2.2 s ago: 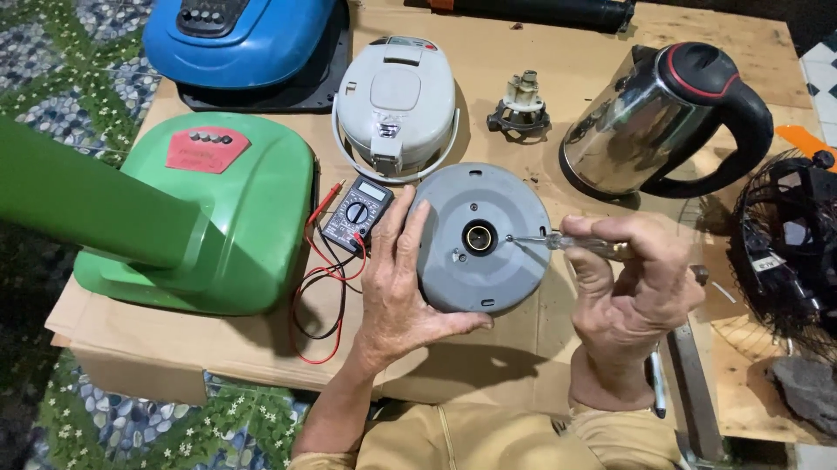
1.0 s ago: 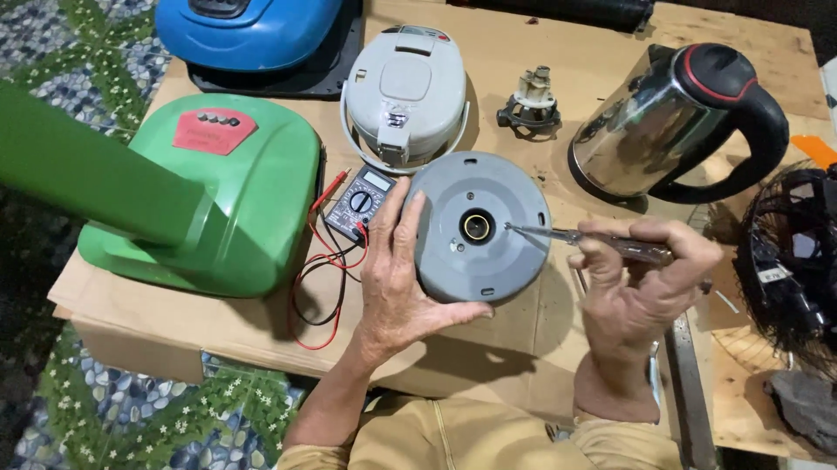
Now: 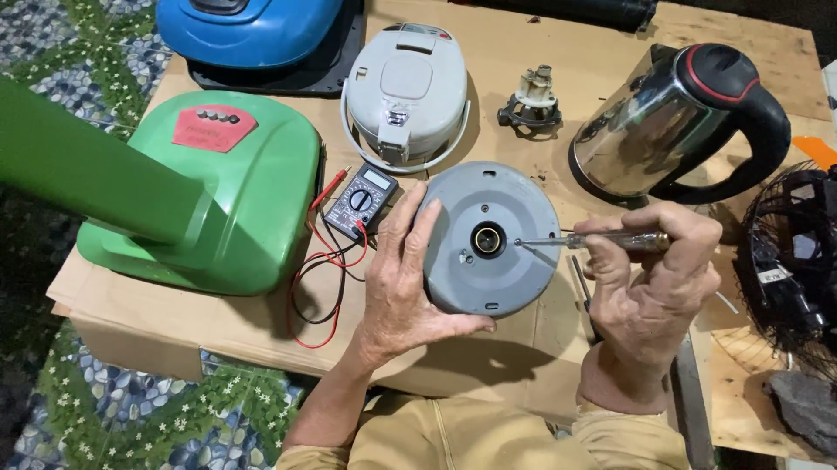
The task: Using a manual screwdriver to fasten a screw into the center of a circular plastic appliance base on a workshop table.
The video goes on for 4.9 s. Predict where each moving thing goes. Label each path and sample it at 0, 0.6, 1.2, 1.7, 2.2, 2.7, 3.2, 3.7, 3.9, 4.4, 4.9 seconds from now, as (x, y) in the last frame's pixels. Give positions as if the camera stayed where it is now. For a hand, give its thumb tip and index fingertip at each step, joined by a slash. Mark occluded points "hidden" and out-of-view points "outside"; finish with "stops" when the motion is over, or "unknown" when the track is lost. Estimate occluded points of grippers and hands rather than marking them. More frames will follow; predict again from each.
clear-handled screwdriver: (594, 242) (596, 266) (588, 262) (588, 258) (609, 246) (572, 238) (568, 243) (553, 212) (560, 205) (567, 216) (567, 192)
kettle with round grey base: (488, 239) (492, 243) (486, 237) (485, 237) (486, 236) (490, 246) (491, 245) (491, 243) (491, 246) (498, 249) (500, 252)
left hand: (500, 317)/(434, 203) (500, 326)/(443, 208) (499, 315)/(429, 202) (500, 315)/(429, 204) (497, 311)/(428, 201) (500, 327)/(440, 212) (502, 327)/(441, 212) (505, 327)/(441, 211) (506, 329)/(439, 212) (510, 334)/(450, 217) (512, 338)/(452, 221)
right hand: (596, 230)/(634, 224) (598, 280)/(625, 259) (586, 274)/(629, 257) (587, 252)/(629, 254) (619, 237)/(652, 231) (585, 250)/(613, 234) (573, 259)/(593, 242) (543, 200)/(581, 190) (550, 184)/(591, 178) (563, 222)/(608, 193) (555, 180)/(636, 140)

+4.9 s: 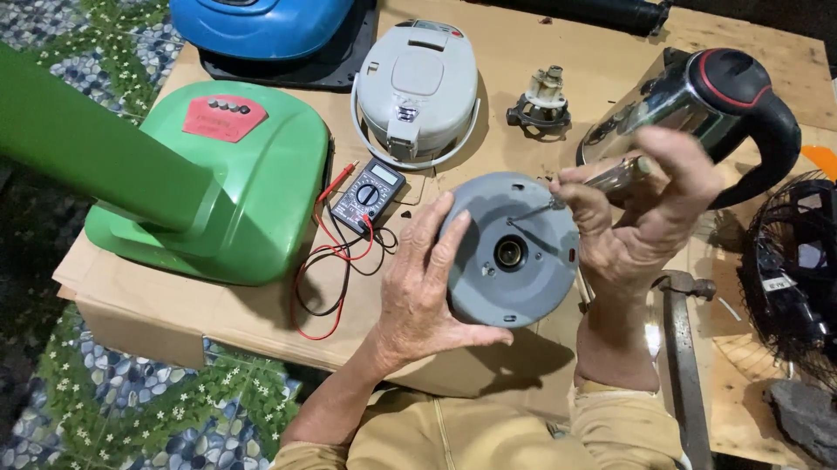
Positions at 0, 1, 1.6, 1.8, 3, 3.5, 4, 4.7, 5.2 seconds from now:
clear-handled screwdriver: (582, 191) (576, 220) (576, 220) (569, 215) (547, 225) (559, 213) (559, 203) (546, 162) (489, 131)
kettle with round grey base: (510, 249) (507, 243) (506, 243) (512, 251) (486, 234) (493, 234) (491, 230) (471, 214) (462, 212)
left hand: (519, 336)/(464, 217) (516, 329)/(461, 208) (516, 329)/(460, 208) (521, 338)/(473, 217) (499, 317)/(432, 200) (505, 318)/(441, 202) (505, 314)/(435, 197) (484, 297)/(415, 180) (441, 174)/(442, 132)
right hand: (570, 179)/(655, 140) (574, 236)/(602, 204) (583, 225)/(603, 200) (562, 219)/(604, 192) (557, 238)/(560, 232) (565, 222)/(582, 209) (577, 221)/(576, 192) (589, 164)/(590, 152) (515, 134)/(512, 119)

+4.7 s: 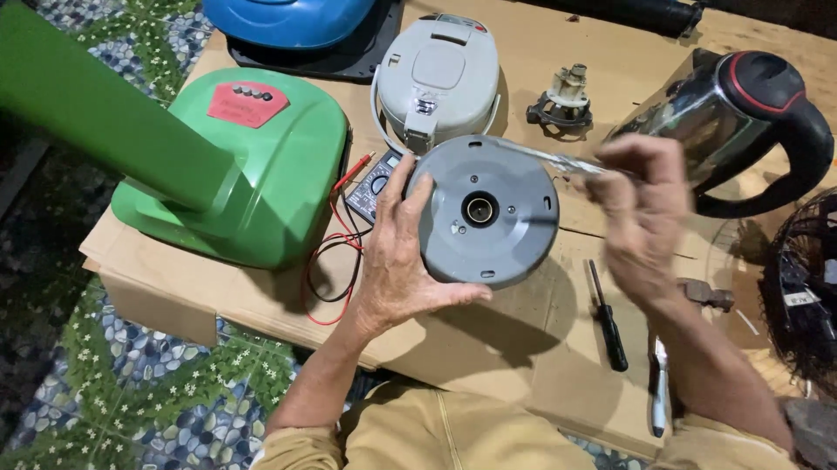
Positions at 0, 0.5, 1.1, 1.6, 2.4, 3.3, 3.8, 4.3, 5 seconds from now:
clear-handled screwdriver: (562, 162) (506, 128) (493, 103) (529, 66) (556, 87) (610, 137) (603, 281) (558, 283) (560, 287)
kettle with round grey base: (483, 210) (475, 208) (455, 194) (466, 174) (463, 161) (499, 222) (496, 229) (495, 238) (500, 247)
left hand: (492, 294)/(428, 173) (456, 169)/(459, 128) (414, 142)/(419, 113) (464, 255)/(459, 203) (471, 228)/(461, 176) (487, 295)/(476, 248) (483, 298)/(454, 228) (490, 310)/(454, 239) (497, 325)/(453, 205)
right hand: (606, 166)/(608, 153) (532, 132)/(530, 117) (527, 111)/(521, 98) (566, 82)/(562, 72) (594, 110)/(587, 102) (628, 162)/(650, 149) (635, 309)/(650, 280) (578, 310)/(588, 282) (583, 310)/(587, 288)

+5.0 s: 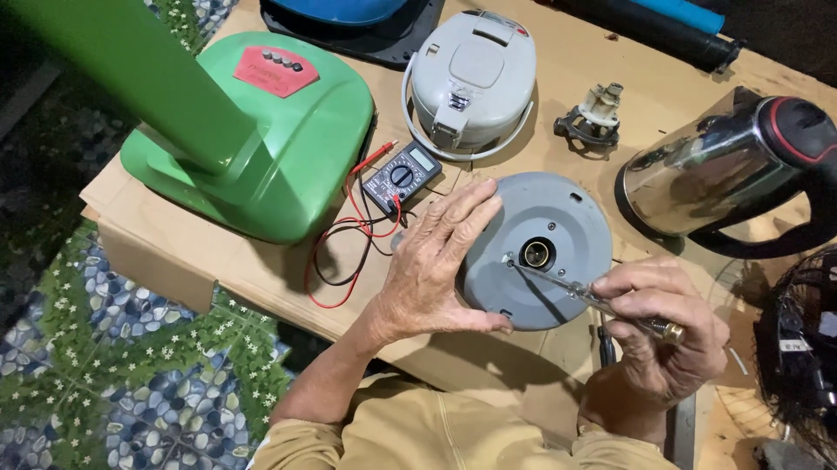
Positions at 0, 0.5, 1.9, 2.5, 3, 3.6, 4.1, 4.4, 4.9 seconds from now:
clear-handled screwdriver: (594, 299) (589, 292) (597, 245) (598, 246) (599, 252) (602, 257) (600, 263) (601, 266) (603, 252)
kettle with round grey base: (536, 251) (540, 252) (544, 238) (544, 236) (548, 236) (551, 235) (552, 234) (548, 230) (550, 227)
left hand: (520, 328)/(496, 201) (522, 321)/(501, 199) (530, 309)/(503, 186) (531, 305)/(500, 183) (535, 306)/(505, 182) (538, 305)/(508, 181) (537, 304)/(507, 182) (536, 302)/(504, 178) (537, 298)/(503, 176)
right hand: (616, 325)/(622, 303) (613, 324)/(624, 312) (627, 251)/(653, 226) (656, 263)/(653, 207) (634, 266)/(631, 219) (616, 281)/(646, 249) (595, 284)/(626, 246) (628, 311)/(612, 268) (634, 270)/(643, 235)

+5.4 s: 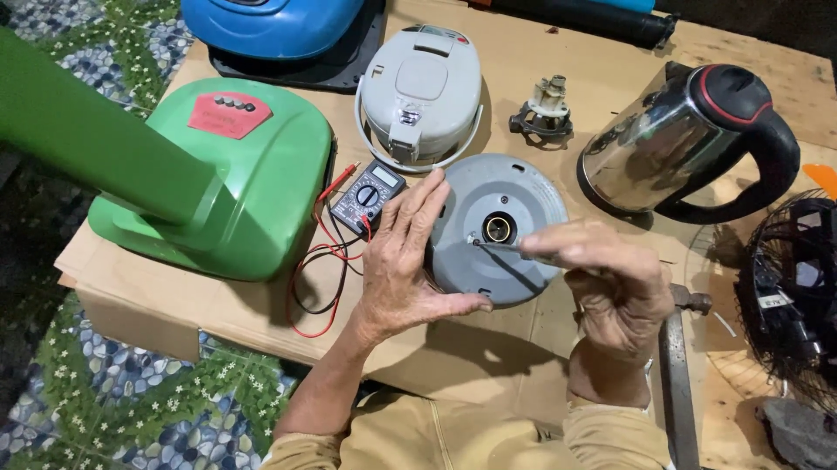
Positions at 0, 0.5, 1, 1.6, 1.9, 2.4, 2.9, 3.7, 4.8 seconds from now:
clear-handled screwdriver: (543, 252) (540, 249) (552, 250) (550, 256) (544, 263) (548, 278) (593, 262) (595, 237) (589, 244)
kettle with round grey base: (497, 230) (495, 229) (500, 232) (496, 232) (498, 235) (500, 238) (500, 244) (506, 244) (519, 249)
left hand: (498, 300)/(445, 187) (495, 300)/(441, 187) (503, 300)/(449, 189) (501, 301)/(443, 190) (500, 305)/(449, 190) (502, 307)/(453, 193) (500, 311)/(451, 200) (507, 315)/(458, 199) (519, 316)/(479, 205)
right hand: (586, 265)/(571, 253) (569, 258)/(581, 232) (570, 262)/(566, 235) (567, 276)/(584, 252) (572, 286)/(563, 276) (559, 299)/(568, 285) (636, 289)/(650, 277) (629, 240)/(642, 241) (595, 245)/(630, 241)

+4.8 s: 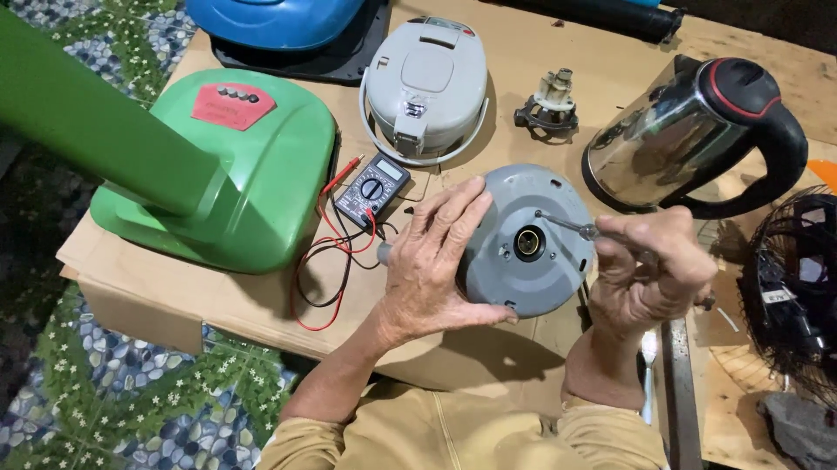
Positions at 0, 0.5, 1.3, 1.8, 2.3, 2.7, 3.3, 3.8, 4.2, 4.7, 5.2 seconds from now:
clear-handled screwdriver: (599, 235) (588, 232) (607, 217) (596, 221) (604, 225) (593, 226) (602, 231) (600, 232) (599, 228) (601, 235) (625, 269)
kettle with round grey base: (527, 240) (521, 232) (523, 235) (514, 228) (518, 232) (512, 229) (521, 239) (517, 233) (517, 233) (522, 236) (515, 235)
left hand: (526, 308)/(488, 196) (520, 303)/(478, 189) (521, 309)/(483, 190) (513, 299)/(466, 181) (517, 302)/(473, 186) (511, 302)/(463, 184) (519, 313)/(477, 197) (517, 304)/(471, 190) (517, 304)/(468, 191) (519, 306)/(475, 192) (511, 304)/(467, 193)
right hand: (605, 235)/(641, 232) (601, 251)/(623, 236) (636, 210)/(686, 199) (622, 227)/(640, 217) (631, 233)/(656, 210) (613, 235)/(627, 222) (617, 216)/(657, 224) (625, 247)/(631, 226) (642, 250)/(639, 229) (606, 250)/(622, 235) (651, 282)/(666, 270)

